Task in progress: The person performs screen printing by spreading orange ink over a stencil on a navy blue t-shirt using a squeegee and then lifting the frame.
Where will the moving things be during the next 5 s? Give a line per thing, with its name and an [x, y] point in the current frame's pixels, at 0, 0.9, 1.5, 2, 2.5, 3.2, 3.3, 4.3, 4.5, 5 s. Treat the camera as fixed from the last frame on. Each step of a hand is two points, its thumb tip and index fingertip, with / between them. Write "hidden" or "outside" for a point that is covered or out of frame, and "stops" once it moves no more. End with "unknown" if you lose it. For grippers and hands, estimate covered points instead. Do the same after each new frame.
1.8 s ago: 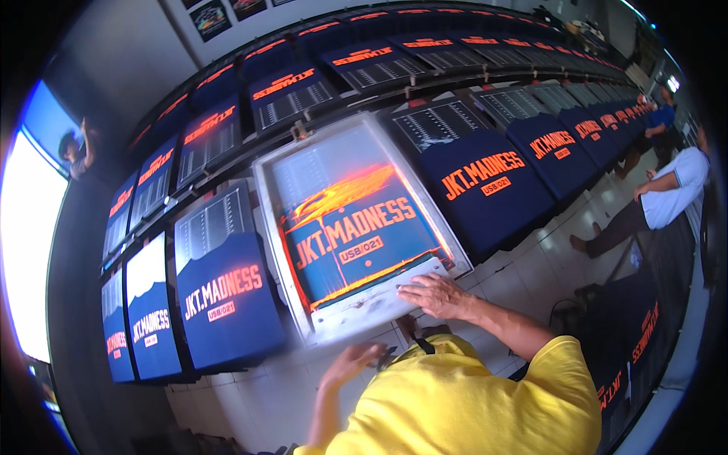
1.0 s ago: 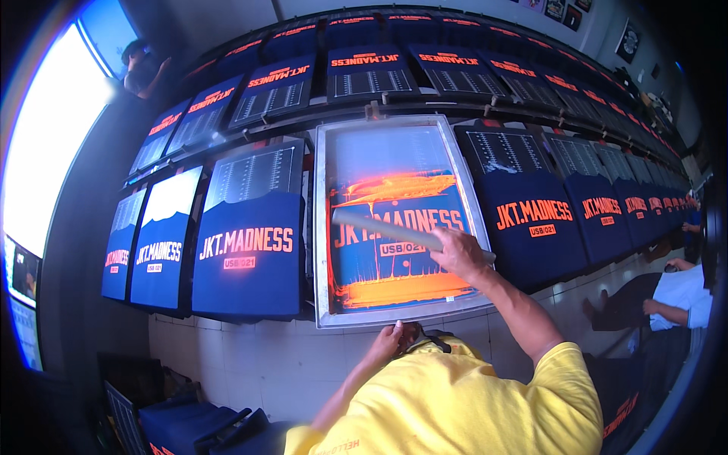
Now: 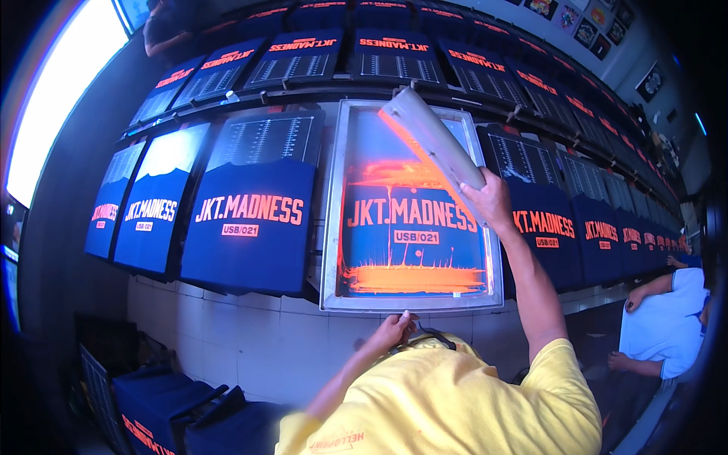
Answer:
wide gray squeegee: [438, 146] [424, 176] [422, 179] [425, 180] [426, 204] [420, 194] [420, 180] [426, 261] [424, 283] [421, 293]
left hand: [408, 310]/[418, 320] [405, 315]/[413, 330] [403, 315]/[407, 331] [405, 313]/[407, 333] [403, 312]/[404, 333] [407, 310]/[406, 331] [407, 311]/[407, 331] [403, 308]/[405, 322] stops
right hand: [464, 184]/[470, 174] [446, 180]/[442, 165] [444, 184]/[443, 174] [448, 182]/[444, 170] [445, 214]/[446, 204] [444, 208]/[444, 196] [437, 195]/[439, 181] [450, 272]/[451, 258] [447, 291]/[445, 279] [427, 322]/[438, 295]

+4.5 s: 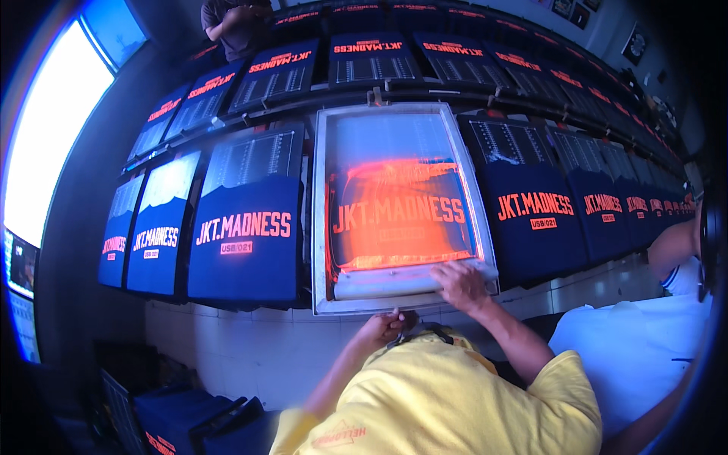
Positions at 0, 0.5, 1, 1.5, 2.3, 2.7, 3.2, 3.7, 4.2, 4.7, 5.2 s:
wide gray squeegee: [415, 280] [414, 290] [415, 292] [415, 292] [415, 292] [412, 294] [411, 277] [416, 283] [403, 199] [401, 213] [403, 287]
left hand: [397, 310]/[402, 320] [400, 314]/[400, 323] [309, 282]/[311, 276] [312, 276]/[313, 277] [308, 276]/[302, 274] [349, 329]/[349, 301] [348, 293]/[355, 278] [347, 292]/[355, 277] [345, 212]/[350, 204] [338, 225]/[344, 217] [339, 295]/[347, 284]
right hand: [439, 286]/[435, 274] [423, 319]/[431, 290] [491, 257]/[495, 247] [492, 254]/[492, 251] [487, 251]/[487, 247] [469, 308]/[466, 283] [476, 279]/[473, 269] [478, 276]/[475, 269] [462, 193]/[456, 186] [464, 212]/[459, 203] [471, 279]/[465, 272]

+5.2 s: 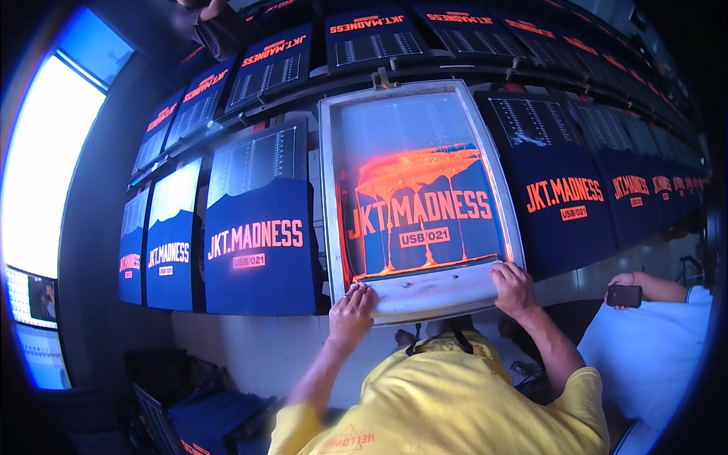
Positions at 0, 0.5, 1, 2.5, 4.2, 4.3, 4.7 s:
wide gray squeegee: [430, 291] [415, 203] [407, 164] [433, 303] stops
left hand: [362, 304]/[369, 293] [352, 220]/[356, 211] [340, 183]/[343, 176] [331, 290]/[324, 279] [328, 276]/[331, 280] stops
right hand: [501, 280]/[495, 273] [483, 203]/[480, 195] [478, 155]/[470, 151] [522, 253]/[525, 246] [555, 312]/[552, 312] [560, 316]/[559, 316] [542, 279]/[540, 274]

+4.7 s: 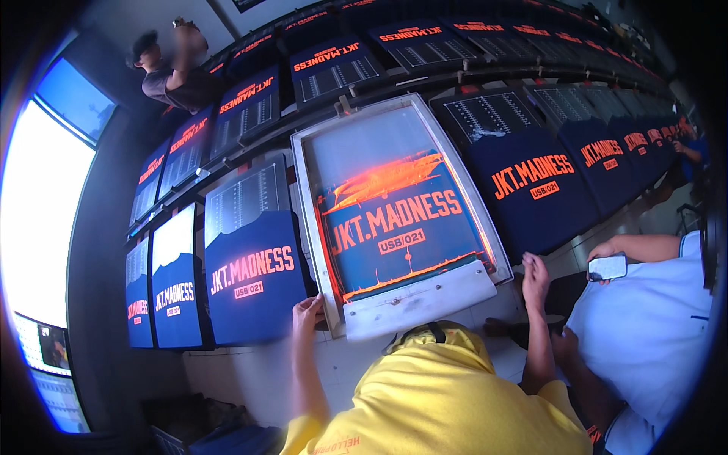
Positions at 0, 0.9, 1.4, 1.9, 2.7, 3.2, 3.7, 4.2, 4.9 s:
left hand: [319, 296]/[324, 301] [322, 294]/[323, 295] [321, 301]/[320, 302] [315, 307]/[314, 311] [313, 308]/[316, 310] [317, 303]/[314, 310] [310, 306]/[312, 316] [310, 306]/[311, 316] [424, 329]/[427, 331]
right hand: [527, 259]/[525, 255] [504, 231]/[502, 228] [497, 231]/[494, 227] [484, 230]/[482, 227] [481, 231]/[478, 227] [480, 231]/[477, 229] [477, 232]/[474, 229] [480, 232]/[478, 222] [453, 289]/[437, 277]

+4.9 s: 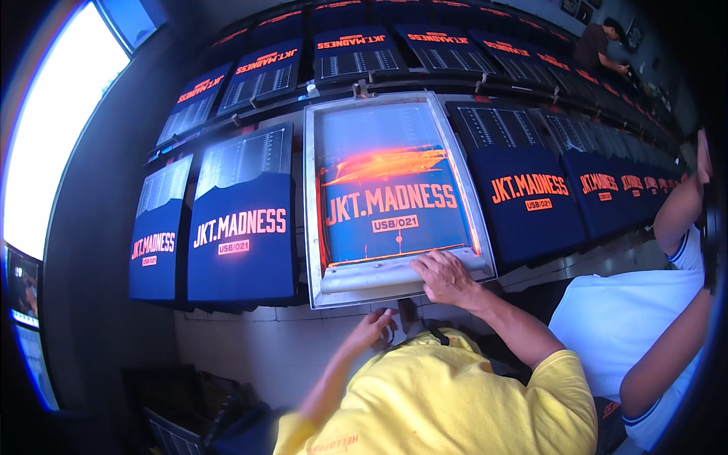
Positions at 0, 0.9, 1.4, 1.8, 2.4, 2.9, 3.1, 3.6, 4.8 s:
wide gray squeegee: [400, 274] [393, 163] [400, 184] [411, 258] [390, 169] [405, 256] [411, 254] [415, 264] [414, 283]
left hand: [391, 310]/[397, 314] [399, 301]/[402, 322] [398, 301]/[401, 322] [399, 298]/[403, 318] [404, 303]/[410, 314] [398, 298]/[404, 314] [397, 299]/[404, 312] [396, 298]/[398, 308] [299, 274]/[299, 268]
right hand: [429, 282]/[416, 266] [410, 165]/[406, 151] [417, 190]/[417, 181] [432, 262]/[432, 250] [402, 178]/[403, 166] [426, 254]/[421, 244] [432, 258]/[429, 245] [438, 265]/[432, 257] [486, 238]/[487, 229]

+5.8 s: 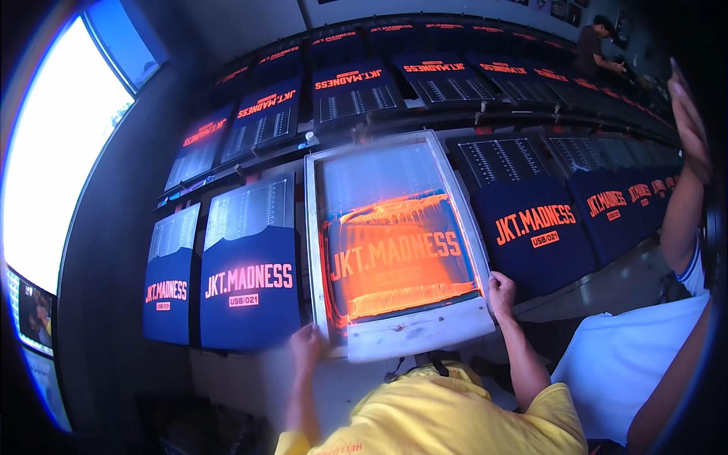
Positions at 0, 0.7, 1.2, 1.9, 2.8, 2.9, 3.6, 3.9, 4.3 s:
wide gray squeegee: [421, 331] [417, 325] [416, 320] [400, 231] [405, 326] [405, 327] [385, 238] [382, 219] [390, 234]
left hand: [314, 327]/[314, 325] [359, 353]/[362, 333] [353, 338]/[358, 322] [344, 252]/[347, 247] [340, 344]/[347, 333] [341, 343]/[347, 333] [327, 258]/[332, 246] [322, 238]/[327, 232] [321, 249]/[327, 241]
right hand: [492, 277]/[492, 272] [481, 325]/[469, 303] [482, 311]/[478, 304] [457, 219]/[453, 214] [470, 313]/[465, 307] [470, 314]/[465, 309] [445, 232]/[441, 228] [442, 211]/[438, 206] [457, 221]/[454, 217]

